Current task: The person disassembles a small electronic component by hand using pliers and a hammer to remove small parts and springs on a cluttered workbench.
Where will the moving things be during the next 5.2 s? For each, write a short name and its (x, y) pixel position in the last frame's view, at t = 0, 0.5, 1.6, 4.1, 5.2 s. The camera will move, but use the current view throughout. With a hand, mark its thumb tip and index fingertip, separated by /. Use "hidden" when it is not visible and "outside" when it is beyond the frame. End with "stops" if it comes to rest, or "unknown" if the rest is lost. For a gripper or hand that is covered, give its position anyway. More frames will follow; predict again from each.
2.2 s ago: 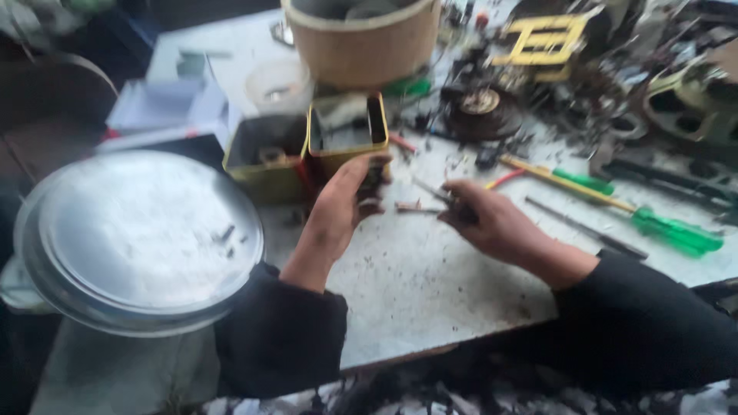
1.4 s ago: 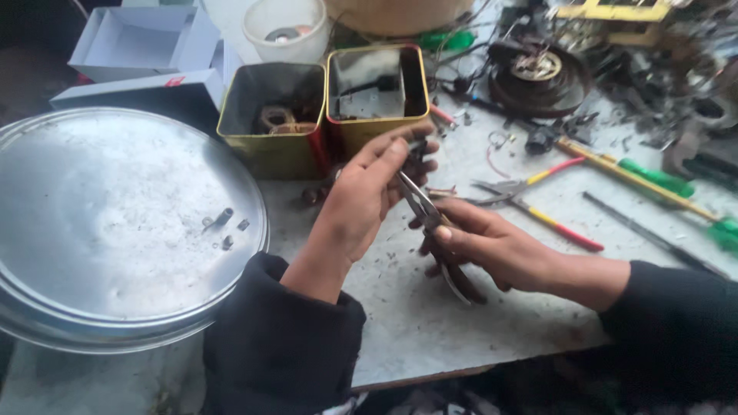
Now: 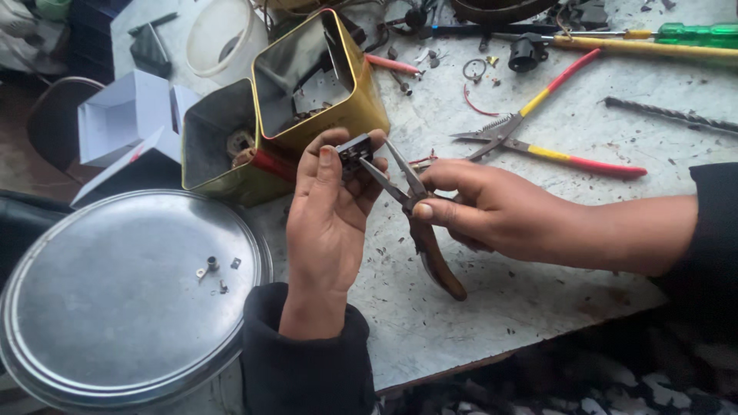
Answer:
small black electronic component: (355, 156) (359, 149) (359, 130) (353, 157) (347, 156)
brown-handled needle-nose pliers: (422, 225) (423, 226) (414, 171) (435, 139) (461, 173)
left hand: (321, 153)/(342, 133) (330, 161)/(343, 149) (336, 157)/(339, 151) outside (342, 156)/(331, 148)
right hand: (417, 212)/(406, 208) (421, 216)/(402, 206) (412, 190)/(410, 186) (448, 170)/(436, 134) (449, 188)/(434, 167)

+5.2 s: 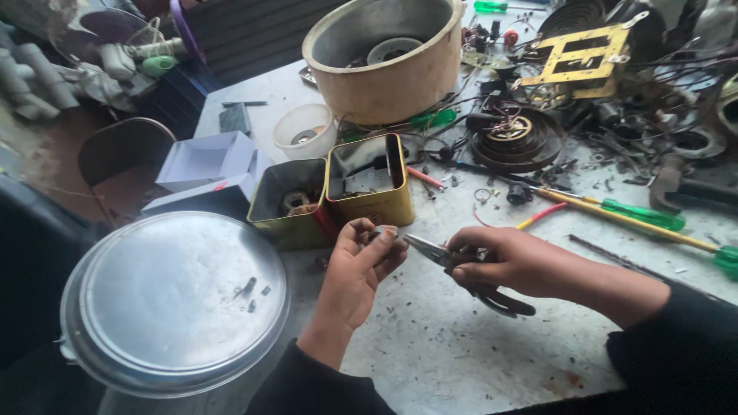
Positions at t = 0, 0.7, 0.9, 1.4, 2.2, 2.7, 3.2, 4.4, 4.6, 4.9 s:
small black electronic component: (386, 234) (400, 258) (411, 253) (430, 235) (435, 236) (439, 233) (439, 245) (410, 245) (405, 250) (416, 283)
brown-handled needle-nose pliers: (464, 267) (467, 285) (484, 285) (484, 285) (484, 285) (484, 285) (484, 285) (467, 274) (466, 253) (489, 254)
left hand: (383, 233)/(374, 227) (392, 238)/(387, 243) (402, 244)/(397, 241) (432, 253)/(428, 226) (427, 250)/(431, 234) (438, 252)/(423, 218) (446, 266)/(436, 226) (421, 260)/(411, 226) (418, 266)/(411, 231) (422, 296)/(423, 268)
right hand: (455, 274)/(445, 259) (459, 287)/(454, 269) (445, 272)/(434, 255) (452, 251)/(449, 239) (457, 248)/(451, 236) (454, 244)/(451, 238) (455, 249)/(449, 249) (475, 296)/(456, 261) (475, 271)/(463, 252) (462, 247)/(455, 249)

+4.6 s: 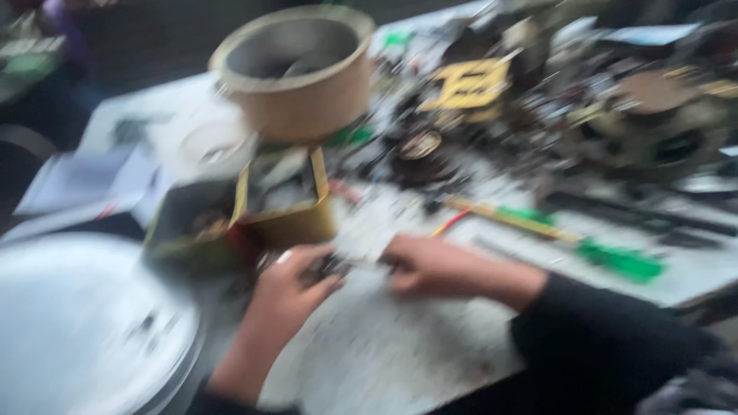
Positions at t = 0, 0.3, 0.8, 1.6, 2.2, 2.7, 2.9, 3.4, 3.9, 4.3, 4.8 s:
small black electronic component: (329, 266) (342, 298) (375, 303) (376, 307) (363, 279) (350, 270) (359, 278) (358, 295) (371, 314) (382, 317) (387, 323)
brown-handled needle-nose pliers: (386, 265) (405, 264) (421, 224) (406, 244) (435, 202) (424, 210) (421, 208) (440, 214) stops
claw hammer with dark handle: (623, 216) (623, 216) (623, 216) (623, 216) (623, 216) (623, 216) (623, 216) (616, 196) (605, 156) (490, 321) (459, 313)
left hand: (342, 282)/(333, 247) (346, 311)/(347, 283) (382, 321)/(382, 291) (384, 324)/(386, 297) (375, 289)/(370, 268) (356, 280)/(356, 263) (366, 289)/(367, 273) (369, 312)/(366, 275) (369, 329)/(377, 299) (378, 334)/(384, 307) (384, 339)/(388, 310)
right hand: (395, 281)/(384, 264) (382, 260)/(376, 262) (407, 216)/(398, 225) (388, 242)/(385, 254) (430, 221)/(432, 196) (420, 223)/(414, 192) (413, 220)/(409, 194) (565, 192)/(573, 178) (588, 162)/(579, 145) (491, 320)/(481, 300) (470, 320)/(452, 302)

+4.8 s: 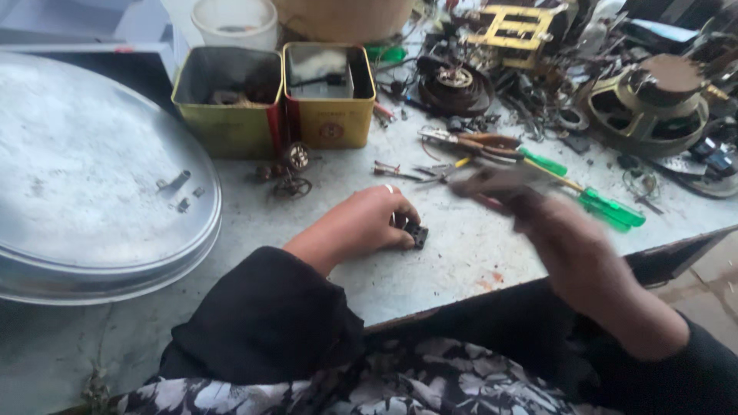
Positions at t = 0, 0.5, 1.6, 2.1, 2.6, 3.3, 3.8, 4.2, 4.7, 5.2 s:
small black electronic component: (413, 234) (417, 227) (407, 187) (398, 175) (395, 177) (391, 162) (402, 158) (398, 168) (396, 192) (393, 203)
claw hammer with dark handle: (536, 207) (503, 237) (584, 164) (586, 166) (586, 166) (586, 166) (586, 166) (586, 166) (586, 166) (560, 164)
left hand: (408, 247)/(414, 223) (410, 241)/(413, 221) (414, 209)/(418, 182) (386, 166)/(390, 162) (384, 168)/(385, 165) (391, 169)/(385, 144) (398, 176)/(391, 159) (403, 186)/(400, 153) (400, 203)/(401, 177) (397, 219)/(397, 190)
right hand: (517, 231)/(504, 211) (506, 240)/(495, 222) (534, 151)/(541, 132) (409, 164)/(395, 160) (412, 166)/(395, 163) (411, 164)/(398, 168) (414, 168)/(411, 151) (415, 178)/(411, 169) (428, 175)/(424, 167) (530, 160)/(535, 146)

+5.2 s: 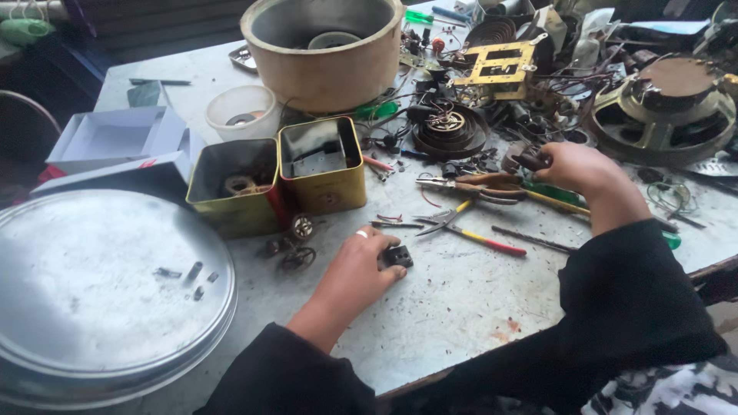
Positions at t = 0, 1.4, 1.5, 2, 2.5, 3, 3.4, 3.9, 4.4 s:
small black electronic component: (397, 257) (404, 271) (409, 268) (405, 270) (409, 256) (399, 224) (396, 225) (398, 222) (388, 212)
claw hammer with dark handle: (571, 179) (500, 269) (514, 252) (499, 274) (607, 189) (613, 185) stops
left hand: (402, 272)/(399, 243) (401, 283)/(411, 258) (401, 282)/(412, 257) (400, 283)/(414, 259) (413, 269)/(414, 246) (387, 226)/(400, 219) (390, 225)/(392, 219) (390, 226)/(391, 218) (380, 225)/(380, 219)
right hand: (539, 179)/(543, 163) (463, 289)/(434, 249) (475, 278)/(459, 259) (455, 280)/(439, 254) (562, 173)/(566, 150) (415, 230)/(401, 211) (411, 221)/(401, 211) (406, 220)/(406, 211) (404, 221)/(398, 207)

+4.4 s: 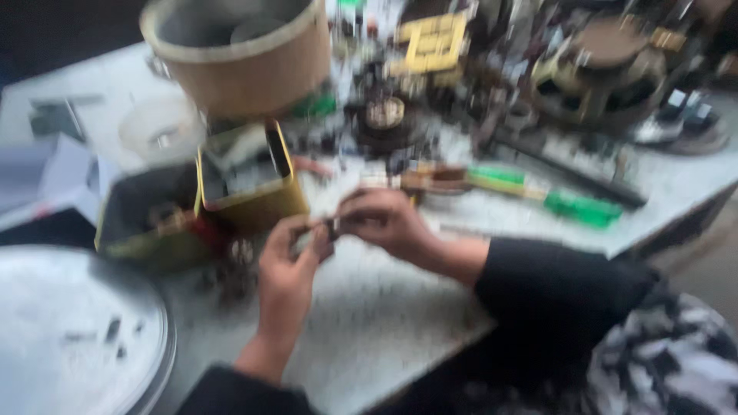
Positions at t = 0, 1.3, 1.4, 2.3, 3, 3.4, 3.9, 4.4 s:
small black electronic component: (330, 228) (335, 236) (338, 236) (353, 291) (376, 298) (379, 300) (378, 304) (374, 296)
claw hammer with dark handle: (559, 167) (559, 167) (559, 167) (547, 168) (510, 187) (461, 292) (454, 331) (493, 227)
left hand: (322, 245)/(322, 237) (328, 240)/(332, 222) (327, 241)/(332, 224) (372, 295)/(361, 275) (371, 314)/(379, 275) (373, 315)/(383, 277) (372, 315)/(379, 275) (376, 320)/(379, 279)
right hand: (349, 235)/(340, 221) (352, 233)/(341, 228) (353, 231)/(341, 230) (510, 128)/(529, 99) (495, 199)/(497, 189) (472, 291)/(467, 282) (455, 347)/(419, 315) (488, 237)/(480, 225)

